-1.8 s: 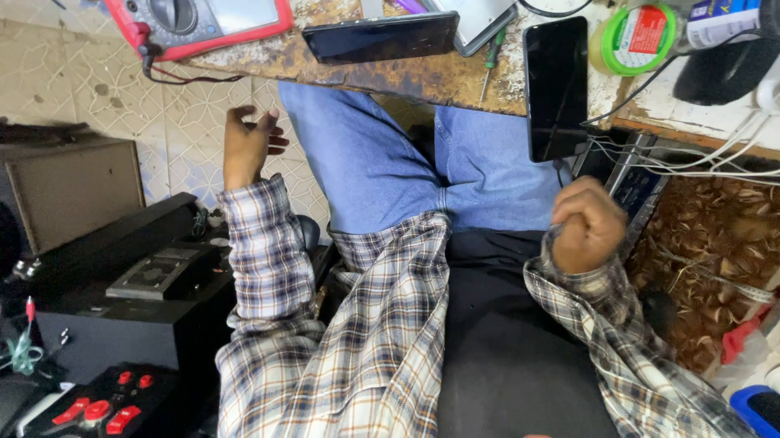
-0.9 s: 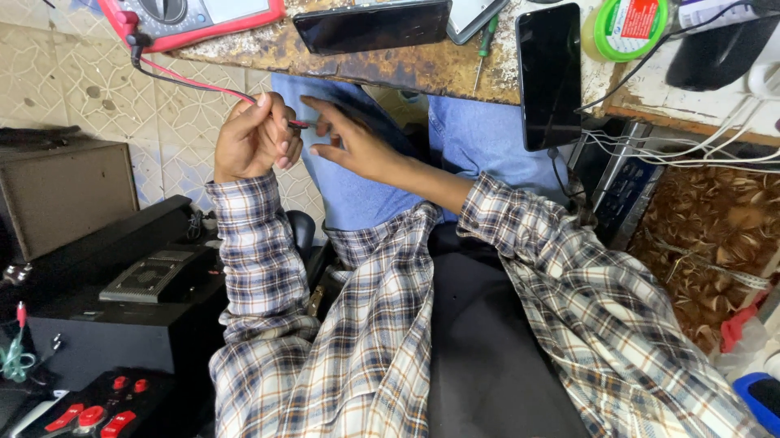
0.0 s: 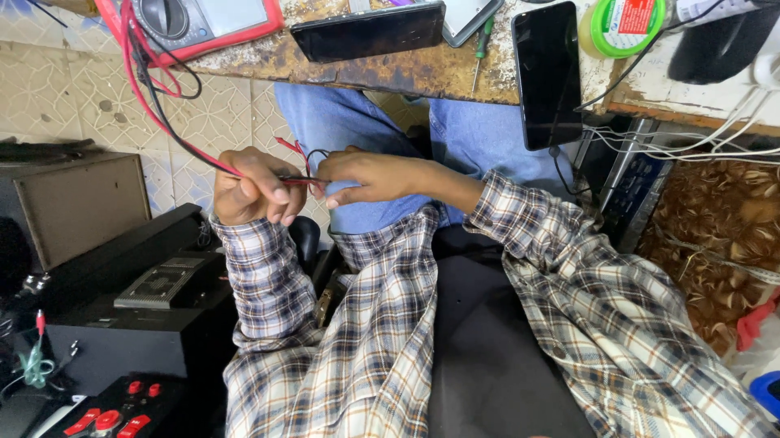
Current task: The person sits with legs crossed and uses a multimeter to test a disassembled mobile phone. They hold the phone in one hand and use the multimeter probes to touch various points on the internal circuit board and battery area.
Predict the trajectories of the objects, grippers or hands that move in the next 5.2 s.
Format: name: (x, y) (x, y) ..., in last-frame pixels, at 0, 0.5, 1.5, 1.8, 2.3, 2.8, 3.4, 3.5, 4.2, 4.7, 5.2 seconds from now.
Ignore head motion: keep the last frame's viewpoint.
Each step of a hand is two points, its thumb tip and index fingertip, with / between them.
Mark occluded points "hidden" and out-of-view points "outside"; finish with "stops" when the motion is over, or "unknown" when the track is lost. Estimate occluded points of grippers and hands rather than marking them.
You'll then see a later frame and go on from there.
red test probe with lead: (232, 168) (297, 201) (312, 190) (381, 221) (325, 183) (277, 164) (291, 176) (270, 185) (289, 173) (307, 165) (312, 186)
black test probe with lead: (292, 179) (309, 202) (312, 199) (386, 134) (352, 157) (312, 179) (293, 154) (286, 160) (317, 222) (345, 210) (360, 210)
left hand: (251, 188)/(286, 201) (383, 206)/(398, 181) (387, 189)/(401, 175) (374, 230)/(398, 232) (371, 172)/(377, 196) (245, 122)/(330, 109) (249, 155)/(269, 143) (220, 165)/(238, 153) (148, 202)/(188, 199) (255, 161)/(257, 145) (309, 162)/(307, 159)
right hand: (325, 205)/(315, 192) (308, 234)/(337, 217) (346, 218)/(331, 187) (364, 176)/(341, 148) (346, 170)/(329, 146) (346, 167)/(350, 171) (362, 150)/(357, 153) (355, 154)/(348, 155) (372, 216)/(334, 200) (421, 169)/(406, 147) (430, 165)/(422, 146)

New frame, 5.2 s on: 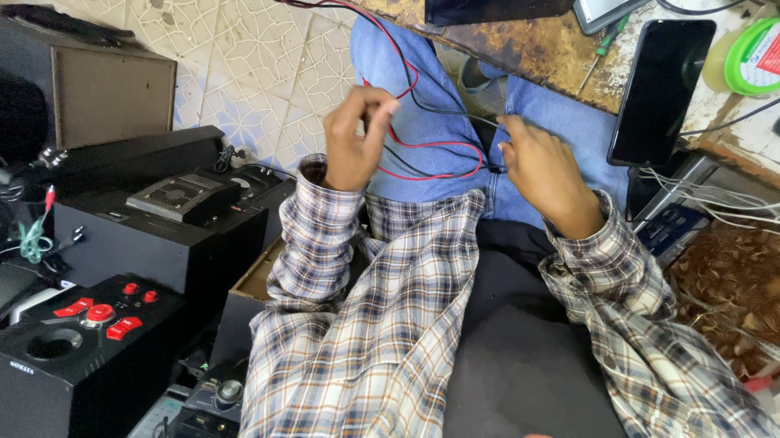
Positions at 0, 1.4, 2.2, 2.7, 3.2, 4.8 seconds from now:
red test probe with lead: (392, 129) (443, 108) (457, 204) (457, 204) (457, 204) (555, 207)
black test probe with lead: (420, 170) (456, 165) (392, 158) (392, 139) (389, 131) outside
left hand: (395, 102)/(395, 99) (409, 164)/(416, 156) (421, 218)/(431, 224) (371, 163)/(372, 138) (375, 147)/(376, 138) outside
right hand: (504, 146)/(500, 124) (499, 128)/(484, 118) (537, 114)/(511, 111) (637, 115)/(626, 102) (531, 163)/(513, 139) (528, 176)/(518, 166)

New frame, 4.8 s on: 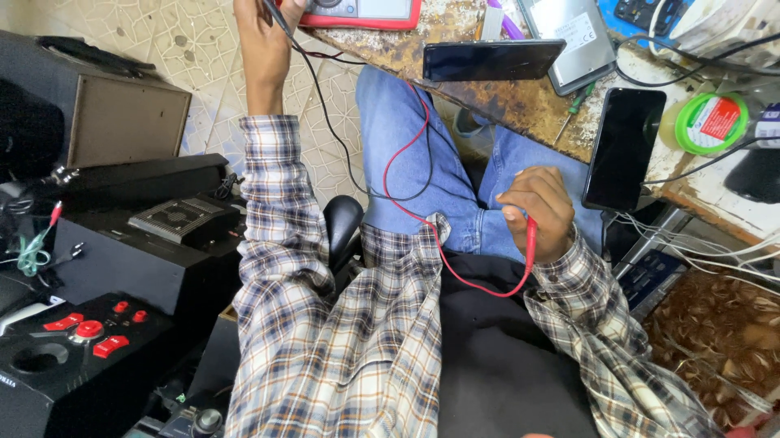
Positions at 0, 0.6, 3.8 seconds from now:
red digital multimeter: (356, 11) (342, 28) (359, 28)
red test probe with lead: (531, 237) (525, 224) (512, 208)
black test probe with lead: (275, 15) (283, 64) (340, 35)
left hand: outside (293, 39)/(270, 31) (328, 8)/outside
right hand: (509, 210)/(501, 202) (500, 196)/(494, 199) (486, 187)/(481, 193)

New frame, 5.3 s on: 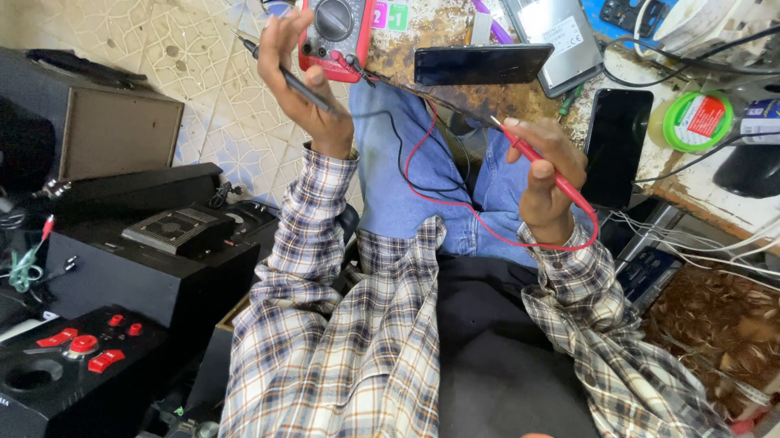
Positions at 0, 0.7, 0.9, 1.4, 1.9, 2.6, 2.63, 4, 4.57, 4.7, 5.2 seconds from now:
red test probe with lead: (540, 164) (521, 60) (524, 62) (523, 77) (537, 82) (578, 63) (577, 63) (565, 66) stops
black test probe with lead: (292, 82) (396, 100) (403, 103) (419, 113) (426, 104) (424, 89) (424, 89) (425, 85) (437, 80) (444, 76) (447, 72)
disassembled black phone: (481, 64) (466, 61) (474, 64) (476, 80) (492, 73) (492, 56) stops
left hand: (311, 77)/(272, 23) (422, 69)/(414, 48) (435, 78)/(435, 53) (448, 92)/(449, 74) (457, 88)/(464, 69) (456, 78)/(464, 63) (457, 78)/(464, 63) (461, 74)/(467, 62) (469, 69)/(475, 63) (475, 67)/(480, 62) (477, 63)/(481, 63)
right hand: (541, 167)/(507, 129) (497, 50)/(498, 35) (502, 53)/(499, 51) (498, 74)/(496, 72) (518, 79)/(508, 53) (533, 51)/(522, 52) (530, 52)/(521, 52) (517, 56)/(508, 55) stops

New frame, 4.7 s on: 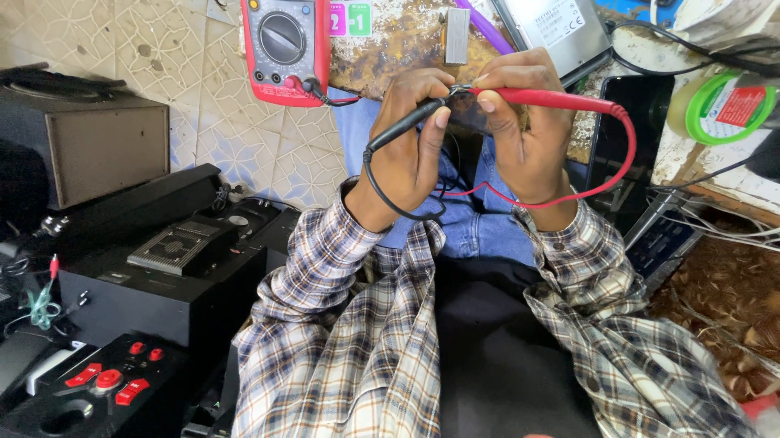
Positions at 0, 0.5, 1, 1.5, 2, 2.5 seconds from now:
red test probe with lead: (548, 99) (549, 98) (546, 96) (549, 97) (533, 108) (480, 118)
black test probe with lead: (406, 122) (407, 120) (405, 118) (408, 114) (404, 112) (345, 137)
disassembled black phone: (463, 90) (463, 91) (459, 95) (459, 100) (462, 103) (434, 96)
left hand: (439, 113)/(448, 96) (440, 112)/(448, 100) (438, 113)/(447, 101) (439, 114)/(447, 97) (435, 115)/(446, 100) (381, 119)/(396, 103)
right hand: (485, 94)/(480, 84) (486, 94)/(481, 84) (485, 97)/(479, 84) (483, 97)/(479, 86) (495, 94)/(489, 59) (463, 90)/(455, 84)

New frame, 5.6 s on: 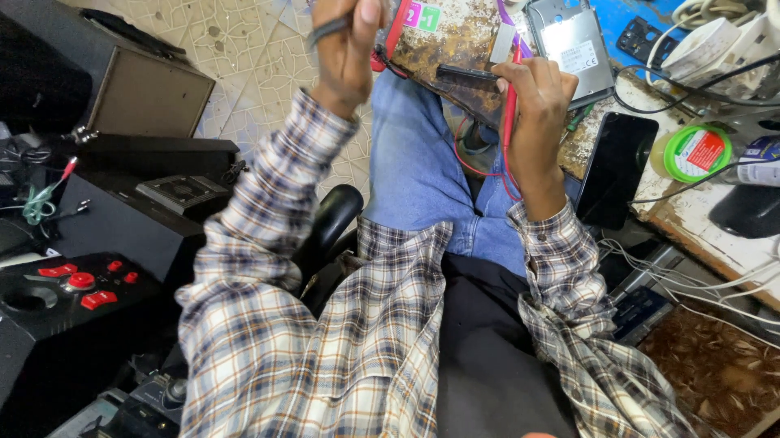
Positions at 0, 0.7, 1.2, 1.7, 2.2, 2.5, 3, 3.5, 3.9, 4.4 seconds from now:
red test probe with lead: (511, 97) (526, 102) (548, 107) (547, 101) (571, 91) (576, 89) (577, 89) (577, 87) stops
black test probe with lead: (335, 24) (448, 124) (449, 124) (445, 120) (441, 127) (446, 120) (450, 115) (451, 90) (458, 69) (459, 68)
disassembled black phone: (475, 77) (505, 70) (507, 68) (508, 63) (506, 62) (507, 62) (507, 62) (508, 57) stops
left hand: (366, 3)/(380, 29) (473, 109)/(481, 76) (487, 113)/(489, 86) (482, 108)/(487, 80) (483, 109)/(485, 83) (487, 103)/(488, 79) (491, 97)/(491, 76) (490, 74)/(490, 65) (491, 55)/(493, 60) (493, 54)/(494, 59)
right hand: (496, 76)/(495, 65) (511, 76)/(518, 36) (525, 95)/(523, 84) (529, 85)/(536, 68) (532, 75)/(522, 69) (536, 72)/(523, 67) (533, 71)/(522, 69) (535, 68)/(522, 69) (536, 61)/(524, 67) (536, 59)/(524, 68)

